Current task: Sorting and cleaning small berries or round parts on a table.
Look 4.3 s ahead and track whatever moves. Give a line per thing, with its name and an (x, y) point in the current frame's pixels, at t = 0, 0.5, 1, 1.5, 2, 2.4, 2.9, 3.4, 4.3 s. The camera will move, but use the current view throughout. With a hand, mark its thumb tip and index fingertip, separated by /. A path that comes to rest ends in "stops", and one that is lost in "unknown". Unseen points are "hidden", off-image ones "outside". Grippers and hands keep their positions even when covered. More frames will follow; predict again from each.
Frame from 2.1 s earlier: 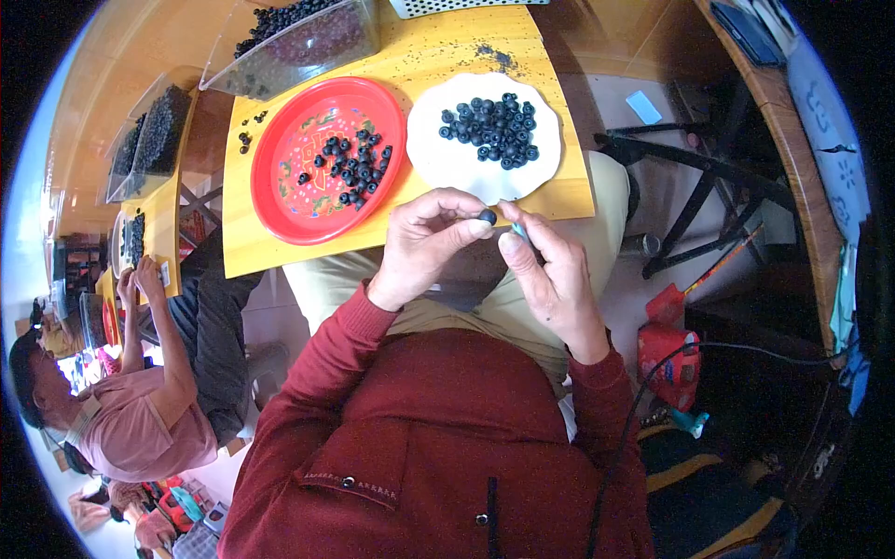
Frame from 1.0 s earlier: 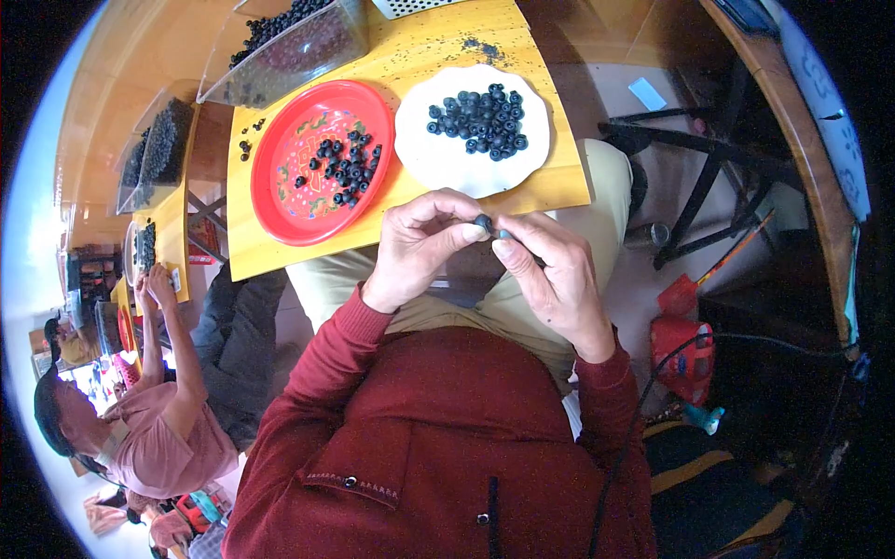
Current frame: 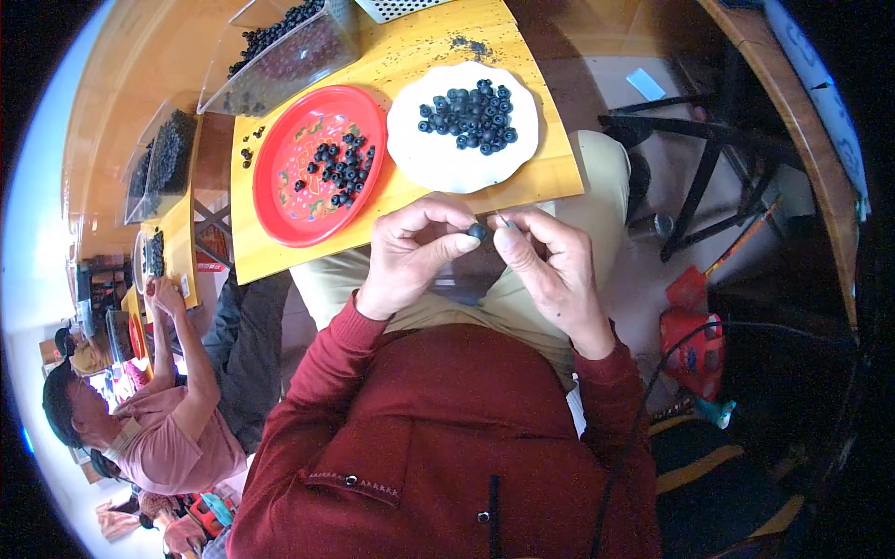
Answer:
small teal-handled knife: (509, 225) (540, 225) (531, 238) (520, 240) (510, 247) (497, 249) (496, 246) (491, 270) (497, 265)
small dark round bead: (477, 232) (478, 215) (331, 160) hidden hidden hidden hidden hidden hidden
left hand: (471, 243)/(467, 226) (474, 227)/(471, 213) (332, 169)/(323, 161) (317, 206)/(310, 199) (321, 217)/(312, 207) (364, 208)/(352, 179) (359, 214)/(336, 185) (364, 227)/(339, 196) (359, 219)/(339, 194)
right hand: (500, 234)/(497, 227) (515, 223)/(507, 232) (503, 238)/(496, 244) (491, 241)/(487, 243) (483, 248)/(480, 252) (471, 253)/(469, 257) (472, 250)/(470, 254) (476, 275)/(483, 268) (489, 267)/(491, 261)

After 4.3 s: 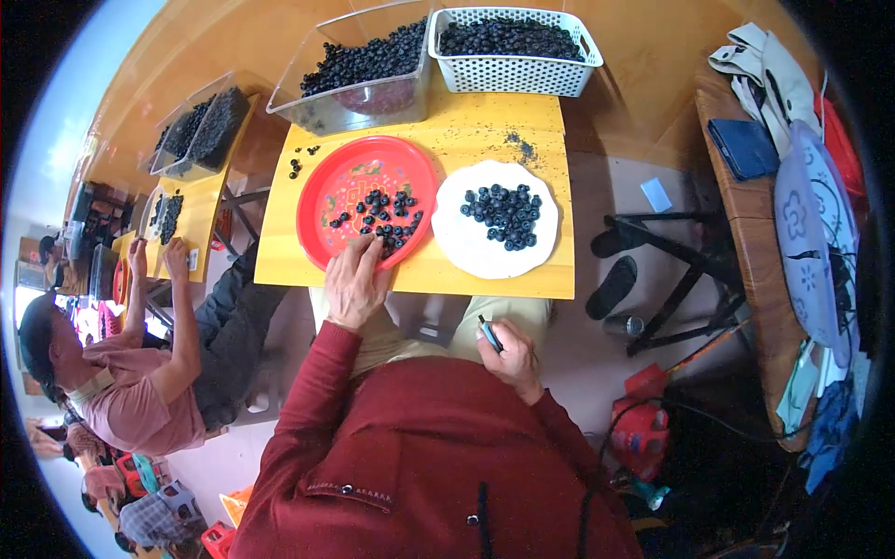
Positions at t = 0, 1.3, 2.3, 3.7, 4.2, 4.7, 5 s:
small teal-handled knife: (489, 334) (513, 332) (522, 339) (529, 346) stops
left hand: (387, 265)/(379, 239) (391, 266)/(382, 240) (475, 239)/(476, 206) (490, 233)/(488, 223) (490, 237)/(489, 221) (494, 241)/(497, 222) (495, 241)/(499, 223)
right hand: (483, 334)/(485, 329) (502, 327)/(507, 328) (511, 336)/(515, 332) (518, 341)/(522, 335) stops

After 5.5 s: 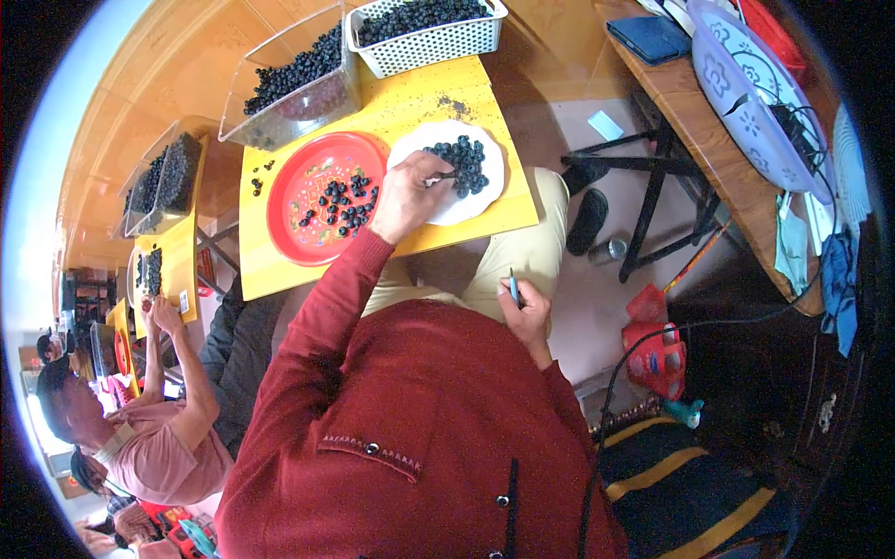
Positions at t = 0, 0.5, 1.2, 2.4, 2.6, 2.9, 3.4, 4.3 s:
small teal-handled knife: (515, 291) (514, 287) (516, 279) (442, 230) (417, 246) (418, 256) (423, 258) (433, 265)
small dark round bead: hidden (424, 174) (406, 199) (399, 241) (393, 236) (397, 238) (410, 242) (417, 250)
left hand: (446, 188)/(448, 171) (413, 177)/(420, 164) (390, 204)/(396, 192) (383, 243)/(395, 232) (378, 239)/(391, 227) (380, 241)/(391, 230) (390, 241)/(402, 236) (400, 251)/(410, 239)
right hand: (501, 288)/(504, 285) (500, 288)/(503, 281) (498, 282)/(499, 276) (419, 238)/(416, 234) (404, 251)/(412, 232) (411, 263)/(417, 244) (422, 265)/(427, 244) (432, 273)/(437, 249)

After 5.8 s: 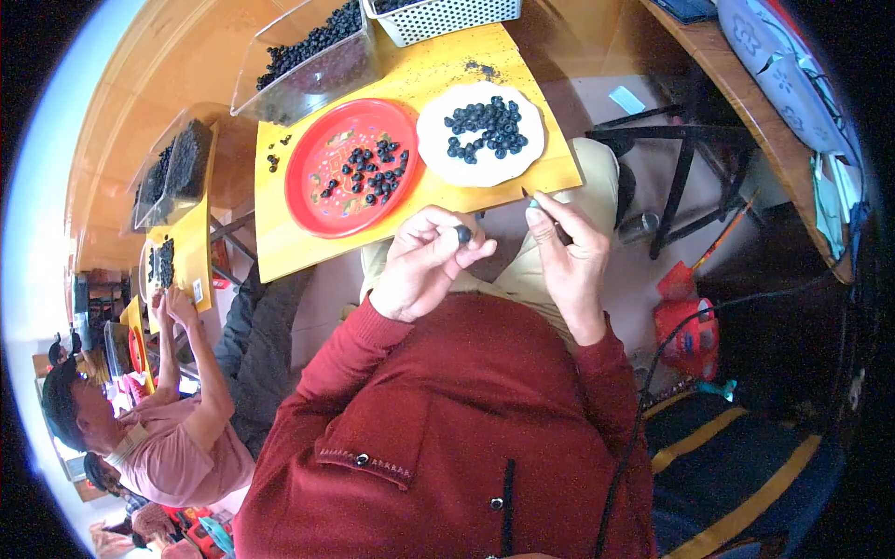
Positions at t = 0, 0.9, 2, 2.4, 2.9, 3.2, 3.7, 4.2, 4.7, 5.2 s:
small teal-handled knife: (534, 205) (523, 221) (541, 240) (540, 238) (534, 220) (503, 205) (473, 218) (473, 216) (476, 223) (494, 211)
small dark round bead: hidden hidden hidden hidden (460, 197) (453, 199) (453, 202) (454, 203) (454, 210) (458, 218)
left hand: (447, 233)/(457, 224) (456, 249)/(458, 240) (471, 186)/(469, 168) (460, 195)/(469, 184) (458, 205)/(459, 192) (439, 203)/(446, 188) (435, 206)/(448, 194) (439, 209)/(452, 197) (439, 212)/(450, 205) (443, 219)/(454, 212)
right hand: (525, 215)/(531, 197) (500, 221)/(493, 224) (517, 234)/(512, 234) (517, 232)/(511, 235) (514, 222)/(514, 212) (497, 214)/(494, 201) (471, 224)/(469, 201) (469, 224)/(469, 201) (477, 227)/(476, 204) (491, 218)/(489, 201)

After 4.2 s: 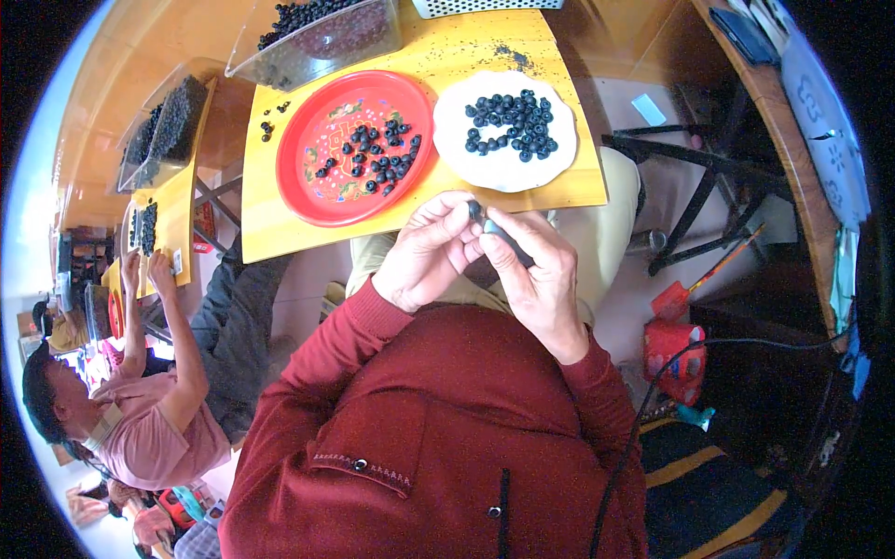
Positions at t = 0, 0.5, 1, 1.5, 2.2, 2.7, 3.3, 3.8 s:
small teal-handled knife: (494, 229) (496, 236) (517, 225) (526, 227) (526, 233) (529, 241) (534, 241) (551, 217)
small dark round bead: (473, 208) (473, 218) (476, 228) (487, 245) (383, 154) hidden hidden hidden
small dark round bead: hidden hidden hidden hidden hidden hidden (474, 148) (507, 176)
left hand: (455, 213)/(471, 200) (456, 218)/(469, 211) (459, 227)/(472, 220) (468, 244)/(482, 234) (382, 166)/(377, 154) (461, 155)/(463, 140) (465, 156)/(471, 143) (499, 181)/(503, 164)
right hand: (488, 239)/(492, 210) (496, 242)/(498, 215) (514, 234)/(513, 212) (505, 226)/(500, 239) (507, 227)/(500, 228) (512, 236)/(504, 234) (517, 237)/(510, 237) (529, 212)/(527, 187)

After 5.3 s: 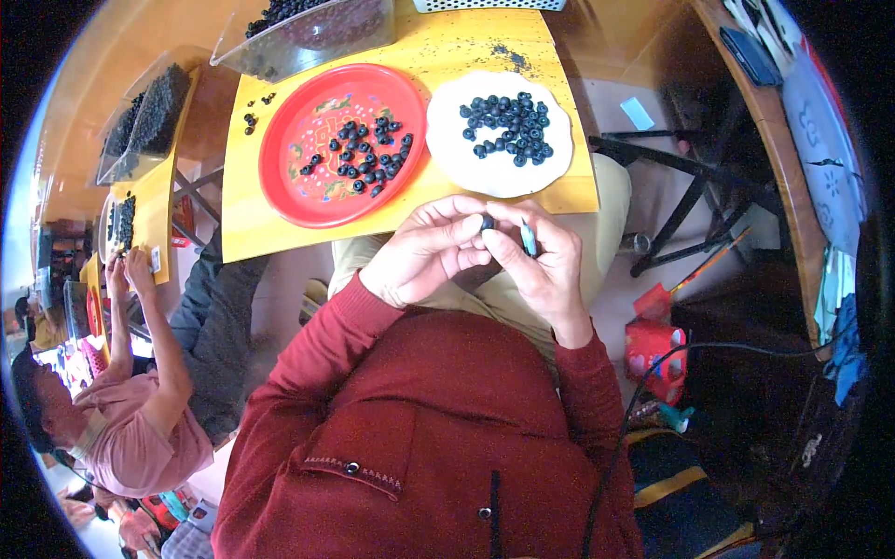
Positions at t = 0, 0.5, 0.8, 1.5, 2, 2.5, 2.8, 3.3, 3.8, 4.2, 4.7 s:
small teal-handled knife: (529, 238) (487, 226) (479, 227) (504, 205) (485, 231) (512, 216) (511, 224) (527, 236) (541, 238) (548, 225) (535, 203)
small dark round bead: (487, 222) (464, 211) (459, 208) (446, 229) (458, 224) (440, 228) (377, 167) hidden hidden hidden hidden
small dark round bead: hidden hidden hidden hidden hidden hidden hidden (480, 151) (489, 150) (490, 158) (502, 196)
left hand: (467, 216)/(483, 208) (445, 213)/(460, 199) (440, 209)/(455, 196) (430, 223)/(445, 210) (438, 220)/(455, 213) (430, 230)/(434, 217) (372, 178)/(368, 167) (457, 167)/(460, 148) (474, 164)/(481, 148) (475, 160)/(484, 149) (484, 199)/(494, 185)
right hand: (492, 235)/(489, 207) (484, 234)/(489, 208) (474, 233)/(481, 207) (500, 211)/(502, 197) (467, 235)/(475, 209) (495, 217)/(491, 207) (496, 226)/(493, 219) (510, 237)/(508, 228) (527, 239)/(522, 228) (532, 225)/(527, 218) (511, 200)/(505, 194)

